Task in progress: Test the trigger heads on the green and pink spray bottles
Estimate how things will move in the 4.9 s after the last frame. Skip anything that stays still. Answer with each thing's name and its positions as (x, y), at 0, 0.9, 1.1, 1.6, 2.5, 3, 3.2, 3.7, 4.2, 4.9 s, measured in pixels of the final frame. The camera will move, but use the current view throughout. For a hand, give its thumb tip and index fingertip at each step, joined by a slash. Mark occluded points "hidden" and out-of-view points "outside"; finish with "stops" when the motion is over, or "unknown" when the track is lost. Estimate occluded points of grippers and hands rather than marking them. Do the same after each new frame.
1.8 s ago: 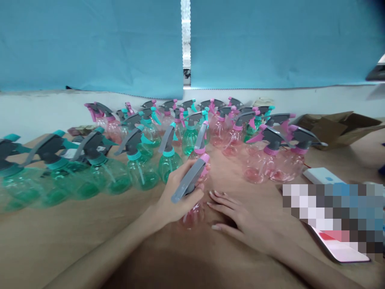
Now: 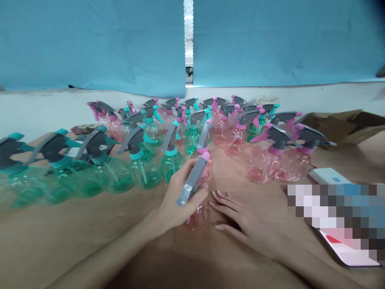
left hand: (203, 186)/(209, 169) (206, 180)/(207, 172) (206, 181)/(207, 171) (206, 180)/(207, 173) (206, 181)/(206, 176) (204, 187)/(205, 186) (203, 186)/(207, 183) (203, 183)/(205, 179) (202, 183)/(205, 178) (203, 182)/(206, 176)

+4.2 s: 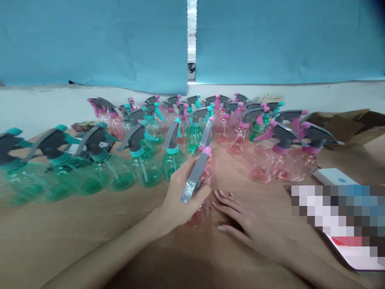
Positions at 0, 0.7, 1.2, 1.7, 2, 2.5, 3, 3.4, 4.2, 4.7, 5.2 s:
pink spray bottle with grey trigger head: (197, 193) (196, 192) (196, 192) (197, 192) (196, 193) (195, 198) (198, 198) (201, 197) (205, 206) stops
left hand: (205, 181)/(207, 177) (206, 181)/(209, 174) (206, 182)/(207, 176) (205, 182)/(208, 176) (206, 183)/(208, 177) (206, 189)/(208, 189) (209, 187)/(214, 180) (207, 187)/(210, 185) (215, 194)/(228, 179) (213, 196)/(222, 192) (212, 196)/(218, 194)

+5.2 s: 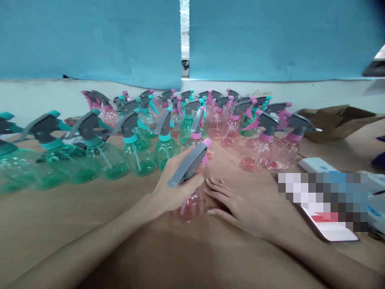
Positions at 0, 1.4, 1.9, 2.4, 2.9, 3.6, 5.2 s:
pink spray bottle with grey trigger head: (191, 184) (221, 174) (226, 146) (222, 142) stops
pink spray bottle with grey trigger head: (260, 143) (260, 143) (260, 143) (260, 143) (260, 143) (262, 144) (170, 182)
left hand: (197, 174)/(202, 170) (235, 179)/(219, 139) (208, 207)/(211, 189) (220, 200)/(221, 184) (221, 197)/(225, 185) (234, 194)/(242, 190) (178, 167)/(176, 170)
right hand: (211, 214)/(204, 190) (219, 186)/(220, 165) (224, 154)/(230, 143) (218, 149)/(227, 140) (267, 151)/(270, 152) (253, 150)/(259, 139) (205, 236)/(196, 194)

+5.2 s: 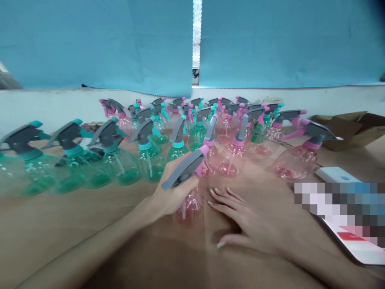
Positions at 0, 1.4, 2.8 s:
pink spray bottle with grey trigger head: (188, 189) (197, 186) (196, 187)
left hand: (195, 175)/(194, 178) (203, 172)/(208, 167) (204, 175)/(204, 173)
right hand: (221, 248)/(209, 202) (224, 239)/(211, 202) (223, 239)/(212, 203)

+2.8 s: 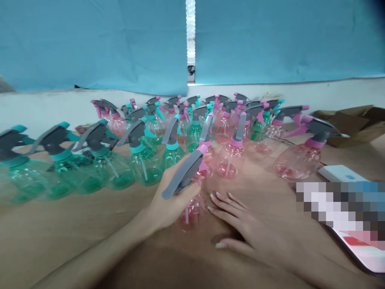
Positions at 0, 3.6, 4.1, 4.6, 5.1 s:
left hand: (199, 180)/(199, 178) (194, 183)/(198, 179) (193, 182)/(193, 186) (195, 184)/(189, 187) (193, 182)/(195, 179)

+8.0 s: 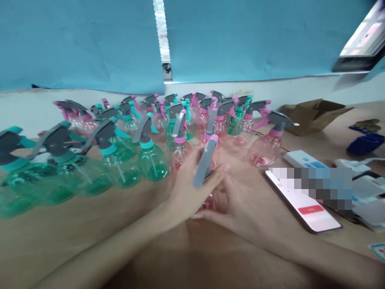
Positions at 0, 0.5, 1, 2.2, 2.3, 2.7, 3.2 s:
pink spray bottle with grey trigger head: (206, 181) (248, 159) (238, 142) stops
pink spray bottle with grey trigger head: (270, 141) (270, 141) (270, 141) (282, 135) (286, 135) (254, 179) (195, 197)
left hand: (224, 167)/(219, 157) (247, 182)/(234, 154) (229, 205)/(236, 190) (241, 189)/(247, 184) (240, 189)/(245, 184) (233, 189)/(223, 162) (213, 188)/(194, 155)
right hand: (197, 212)/(199, 180) (243, 170)/(250, 154) (233, 149)/(241, 139) (265, 144)/(273, 134) (270, 146)/(281, 135) (237, 194)/(249, 179) (182, 246)/(196, 189)

